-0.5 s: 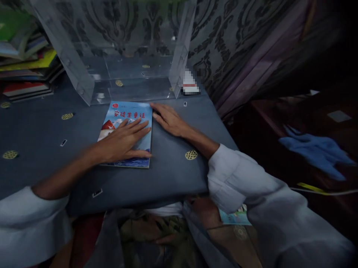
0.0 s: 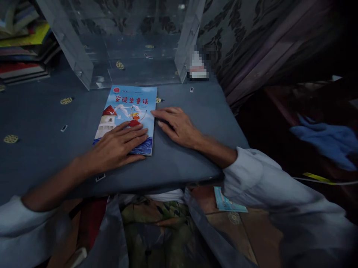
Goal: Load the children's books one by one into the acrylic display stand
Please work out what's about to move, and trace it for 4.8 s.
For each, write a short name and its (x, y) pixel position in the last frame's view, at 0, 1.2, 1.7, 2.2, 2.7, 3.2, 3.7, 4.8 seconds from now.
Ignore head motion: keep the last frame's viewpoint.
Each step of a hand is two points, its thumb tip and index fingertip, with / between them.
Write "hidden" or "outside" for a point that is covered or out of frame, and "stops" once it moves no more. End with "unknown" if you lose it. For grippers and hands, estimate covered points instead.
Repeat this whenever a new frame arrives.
left hand: (144, 154)/(149, 138) (141, 153)/(147, 145) (133, 142)/(144, 131) (127, 124)/(128, 109) (130, 114)/(130, 103) (129, 104)/(128, 94) (129, 105)/(129, 95) (123, 103)/(127, 96)
right hand: (156, 124)/(148, 115) (155, 157)/(143, 156) (145, 160)/(145, 159) (153, 151)/(150, 149) (149, 149)/(145, 141) (140, 105)/(140, 93) (147, 100)/(148, 89) (146, 141)/(149, 119)

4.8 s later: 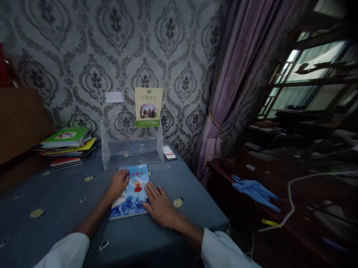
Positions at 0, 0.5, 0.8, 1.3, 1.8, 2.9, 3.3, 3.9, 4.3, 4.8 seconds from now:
left hand: (127, 177)/(129, 172) (124, 176)/(127, 172) (129, 184)/(128, 175) (132, 183)/(130, 174) (127, 178)/(128, 171) (118, 177)/(124, 169) (122, 177)/(125, 171) (133, 176)/(138, 170) (139, 173)/(145, 167) (140, 173)/(148, 167)
right hand: (142, 203)/(144, 186) (141, 204)/(143, 187) (141, 203)/(143, 187) (141, 204)/(143, 188) (139, 177)/(140, 170) (143, 174)/(142, 168) (145, 172)/(142, 167) (148, 170)/(143, 165) (149, 170)/(145, 162) (150, 169)/(147, 160)

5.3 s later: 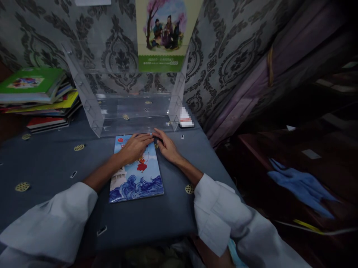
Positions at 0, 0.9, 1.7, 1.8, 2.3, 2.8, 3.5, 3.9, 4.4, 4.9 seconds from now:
left hand: (144, 146)/(154, 141) (148, 176)/(160, 175) (144, 181)/(157, 178) (140, 170)/(151, 167) (116, 142)/(126, 138) (118, 143)/(126, 139) (117, 144)/(126, 139) (119, 143)/(127, 139) (140, 145)/(145, 138) (147, 147)/(153, 140)
right hand: (157, 141)/(152, 128) (153, 143)/(147, 134) (151, 146)/(147, 137) (151, 146)/(146, 137) (147, 146)/(141, 141) (112, 178)/(108, 167) (129, 192)/(120, 181) (143, 189)/(131, 179) stops

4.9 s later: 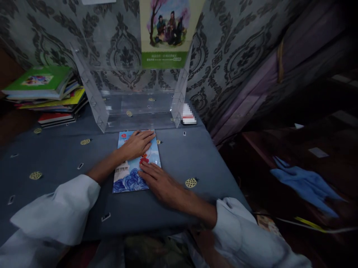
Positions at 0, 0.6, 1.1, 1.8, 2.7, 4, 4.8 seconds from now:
blue fairy-tale book: (138, 158) (138, 158) (138, 163) (141, 154) (146, 146) outside outside
left hand: (150, 143)/(156, 136) (131, 163)/(132, 150) (117, 147)/(115, 142) (110, 127)/(121, 135) (133, 155)/(135, 152) outside/(141, 9) unknown
right hand: (146, 181)/(136, 174) (149, 176)/(150, 158) (149, 176)/(150, 156) (159, 170)/(152, 146) (169, 151)/(160, 141) outside outside

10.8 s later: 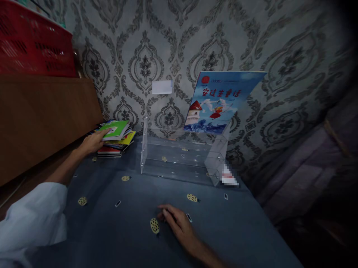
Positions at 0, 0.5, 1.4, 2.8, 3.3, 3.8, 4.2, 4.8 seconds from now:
bright green picture book: (111, 130) (109, 199) (110, 208) (178, 226) (178, 226) (176, 225) stops
left hand: (103, 139)/(110, 129) (96, 218)/(106, 195) (112, 201)/(112, 183) (172, 205)/(167, 188) (176, 198)/(174, 185) stops
right hand: (163, 209)/(154, 209) (163, 208)/(155, 209) (169, 209)/(164, 198) (201, 207)/(196, 193) (201, 204)/(196, 186) (204, 204)/(197, 187) stops

